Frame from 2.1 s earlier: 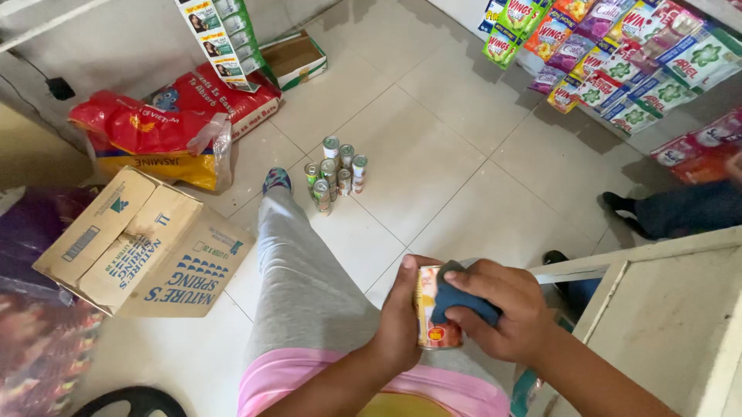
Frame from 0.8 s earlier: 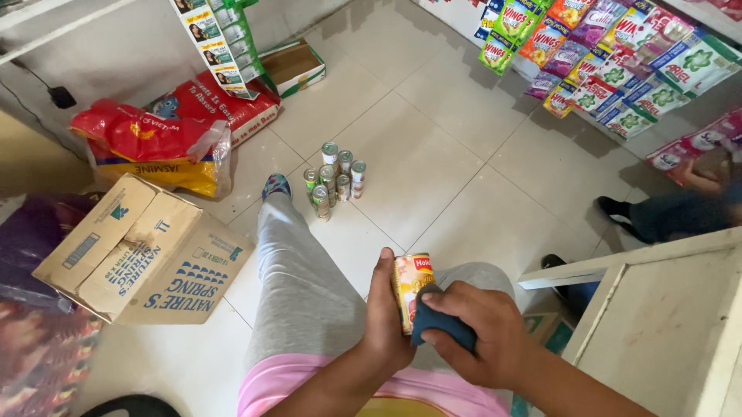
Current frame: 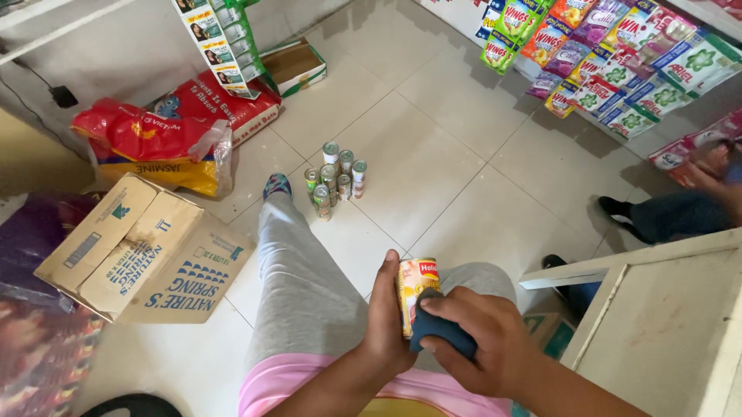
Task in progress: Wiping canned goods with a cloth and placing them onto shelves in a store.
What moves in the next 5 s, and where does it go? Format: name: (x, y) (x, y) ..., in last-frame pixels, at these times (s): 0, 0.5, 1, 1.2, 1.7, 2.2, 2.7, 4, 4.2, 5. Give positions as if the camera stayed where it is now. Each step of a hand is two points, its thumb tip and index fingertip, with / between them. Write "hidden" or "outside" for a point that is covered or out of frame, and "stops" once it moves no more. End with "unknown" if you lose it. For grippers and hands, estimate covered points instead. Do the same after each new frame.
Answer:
yellow and red Holiday food can: (421, 299) (437, 311) (423, 297) (441, 309) (413, 292) (440, 313) (417, 306) (423, 301) (439, 313) (435, 313)
dark blue cloth: (439, 327) (455, 294) (441, 320) (453, 296) (432, 320) (459, 295) (434, 328) (444, 317) (454, 300) (451, 314)
left hand: (387, 253)/(426, 277) (409, 261)/(452, 274) (390, 255)/(435, 273) (411, 261)/(452, 278) (373, 252)/(412, 258) (413, 263)/(456, 274) (378, 254)/(435, 261) (388, 253)/(436, 271) (405, 260)/(452, 282) (405, 261)/(453, 281)
right hand: (426, 344)/(429, 303) (444, 306)/(449, 268) (427, 339)/(425, 296) (442, 307)/(440, 268) (422, 339)/(415, 295) (446, 308)/(446, 265) (423, 350)/(417, 304) (432, 334)/(423, 292) (442, 316)/(436, 274) (438, 329)/(436, 286)

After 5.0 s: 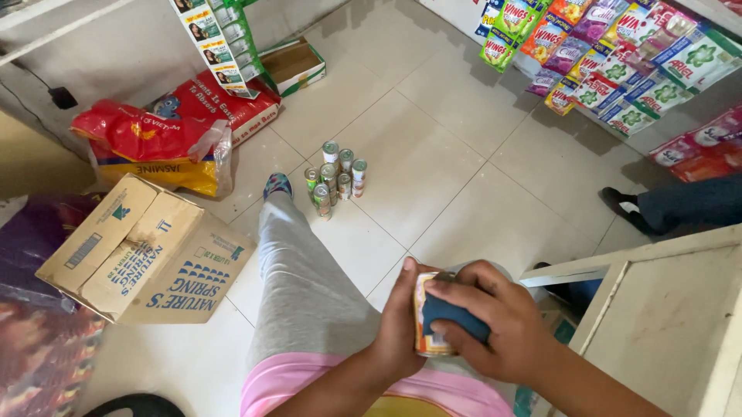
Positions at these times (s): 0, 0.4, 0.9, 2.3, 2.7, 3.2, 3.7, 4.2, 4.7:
yellow and red Holiday food can: (436, 313) (421, 300) (441, 312) (424, 302) (438, 314) (422, 297) (421, 300) (447, 319) (417, 304)
dark blue cloth: (452, 313) (435, 328) (456, 296) (453, 329) (459, 298) (447, 330) (442, 330) (469, 297) (440, 337)
left hand: (406, 260)/(454, 280) (388, 252)/(428, 275) (410, 259)/(454, 271) (393, 257)/(444, 275) (413, 266)/(455, 274) (385, 251)/(440, 265) (385, 254)/(433, 272) (414, 266)/(465, 270) (378, 254)/(428, 273)
right hand: (439, 328)/(437, 285) (423, 347)/(418, 304) (444, 307)/(440, 269) (442, 344)/(429, 302) (448, 303)/(441, 266) (437, 345)/(424, 305) (432, 344)/(423, 302) (458, 301)/(449, 266) (431, 353)/(420, 310)

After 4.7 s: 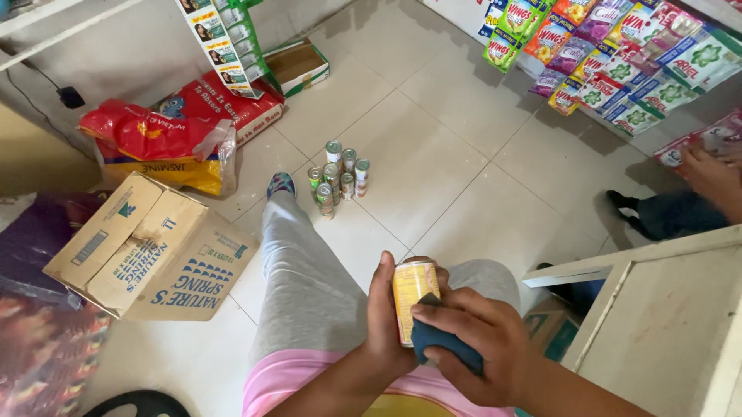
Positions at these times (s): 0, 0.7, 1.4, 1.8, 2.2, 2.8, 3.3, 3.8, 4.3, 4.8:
yellow and red Holiday food can: (419, 303) (434, 313) (447, 325) (423, 305) (435, 313) (421, 298) (433, 304) (438, 310) (423, 299) (453, 313)
dark blue cloth: (442, 336) (454, 305) (471, 294) (440, 334) (452, 320) (441, 338) (453, 306) (453, 317) (440, 353) (472, 291)
left hand: (380, 253)/(431, 272) (405, 261)/(449, 278) (420, 265)/(469, 290) (391, 258)/(434, 278) (408, 261)/(445, 279) (387, 248)/(432, 272) (409, 260)/(446, 279) (414, 263)/(447, 281) (399, 253)/(426, 278) (427, 271)/(462, 280)
right hand: (432, 352)/(422, 309) (443, 313)/(436, 277) (458, 297)/(452, 262) (429, 349)/(418, 309) (440, 333)/(435, 294) (431, 350)/(422, 313) (438, 315)/(435, 280) (442, 327)/(435, 290) (431, 366)/(417, 328) (460, 292)/(454, 261)

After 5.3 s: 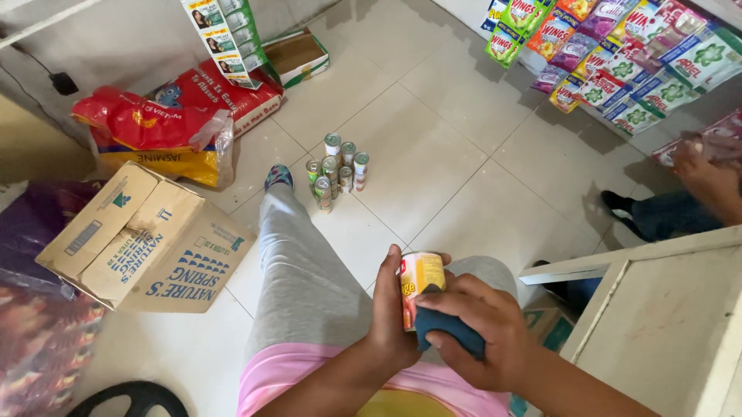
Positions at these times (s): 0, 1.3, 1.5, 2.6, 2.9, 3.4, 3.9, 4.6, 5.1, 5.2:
yellow and red Holiday food can: (423, 292) (445, 313) (438, 312) (433, 303) (424, 292) (440, 311) (420, 294) (418, 291) (444, 314) (443, 316)
dark blue cloth: (445, 326) (468, 301) (460, 298) (452, 309) (445, 333) (463, 293) (439, 331) (444, 327) (470, 290) (469, 294)
left hand: (390, 247)/(445, 260) (417, 259)/(459, 278) (412, 259)/(456, 272) (407, 256)/(444, 280) (391, 247)/(437, 269) (416, 258)/(459, 273) (388, 247)/(434, 268) (384, 247)/(433, 259) (421, 265)/(460, 280) (421, 265)/(459, 275)
right hand: (434, 336)/(424, 299) (452, 306)/(446, 270) (445, 304)/(444, 269) (440, 319)/(436, 280) (433, 346)/(424, 306) (448, 300)/(444, 264) (424, 350)/(420, 304) (436, 350)/(426, 300) (457, 293)/(454, 257) (456, 298)/(453, 262)

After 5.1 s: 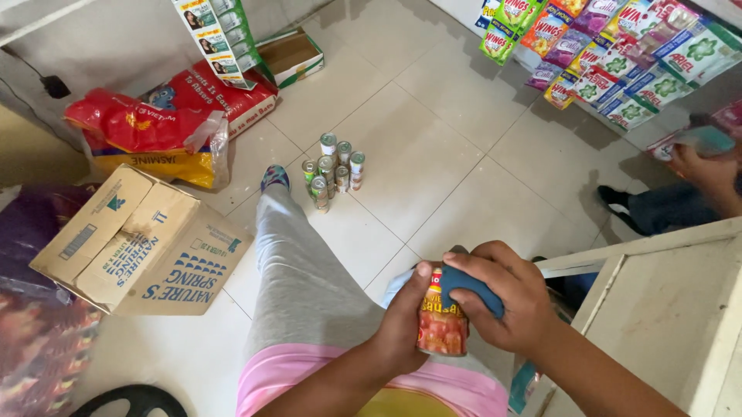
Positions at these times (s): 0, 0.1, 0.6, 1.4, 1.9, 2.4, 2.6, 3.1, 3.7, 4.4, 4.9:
yellow and red Holiday food can: (443, 312) (441, 313) (416, 290) (433, 310) (419, 296) (419, 296) (419, 296) (437, 309) (420, 297) (437, 308) (422, 295)
dark blue cloth: (468, 287) (468, 291) (436, 332) (453, 306) (438, 335) (437, 335) (438, 335) (453, 300) (435, 343) (453, 309) (434, 326)
left hand: (420, 263)/(459, 277) (419, 263)/(458, 272) (377, 247)/(434, 249) (408, 259)/(444, 286) (387, 245)/(434, 271) (386, 244)/(428, 265) (386, 245)/(430, 267) (415, 254)/(446, 279) (389, 244)/(430, 267) (414, 255)/(448, 276) (396, 246)/(425, 272)
right hand: (456, 290)/(453, 254) (455, 296)/(452, 259) (422, 347)/(415, 309) (440, 316)/(434, 280) (425, 351)/(418, 311) (425, 349)/(416, 310) (426, 349)/(417, 310) (442, 307)/(435, 271) (419, 358)/(413, 316) (439, 315)/(435, 279) (421, 344)/(417, 302)

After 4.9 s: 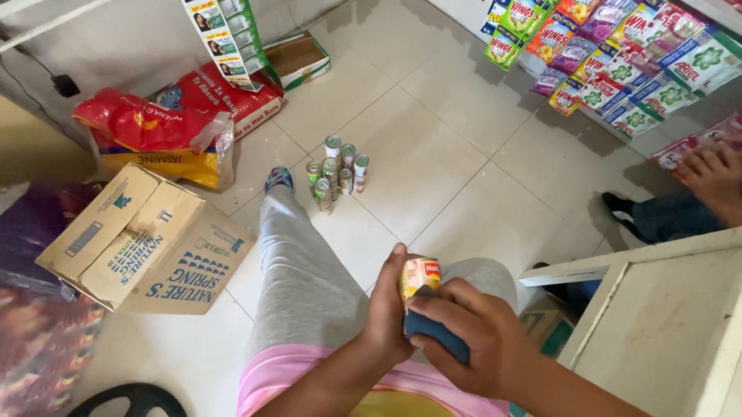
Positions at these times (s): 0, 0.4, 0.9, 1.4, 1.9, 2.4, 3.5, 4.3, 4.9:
yellow and red Holiday food can: (422, 297) (418, 292) (417, 296) (434, 307) (427, 304) (418, 296) (418, 295) (434, 306) (437, 305)
dark blue cloth: (434, 327) (433, 328) (443, 337) (457, 312) (444, 321) (435, 343) (435, 340) (446, 314) (444, 315)
left hand: (396, 247)/(425, 273) (383, 243)/(423, 259) (384, 248)/(444, 263) (408, 258)/(456, 280) (402, 255)/(440, 269) (385, 247)/(433, 264) (388, 248)/(432, 268) (411, 256)/(451, 276) (410, 255)/(447, 275)
right hand: (421, 345)/(416, 303) (429, 347)/(416, 305) (426, 358)/(421, 305) (441, 320)/(438, 284) (431, 335)/(426, 294) (420, 358)/(416, 317) (420, 353)/(415, 312) (432, 321)/(433, 286) (429, 328)/(427, 292)

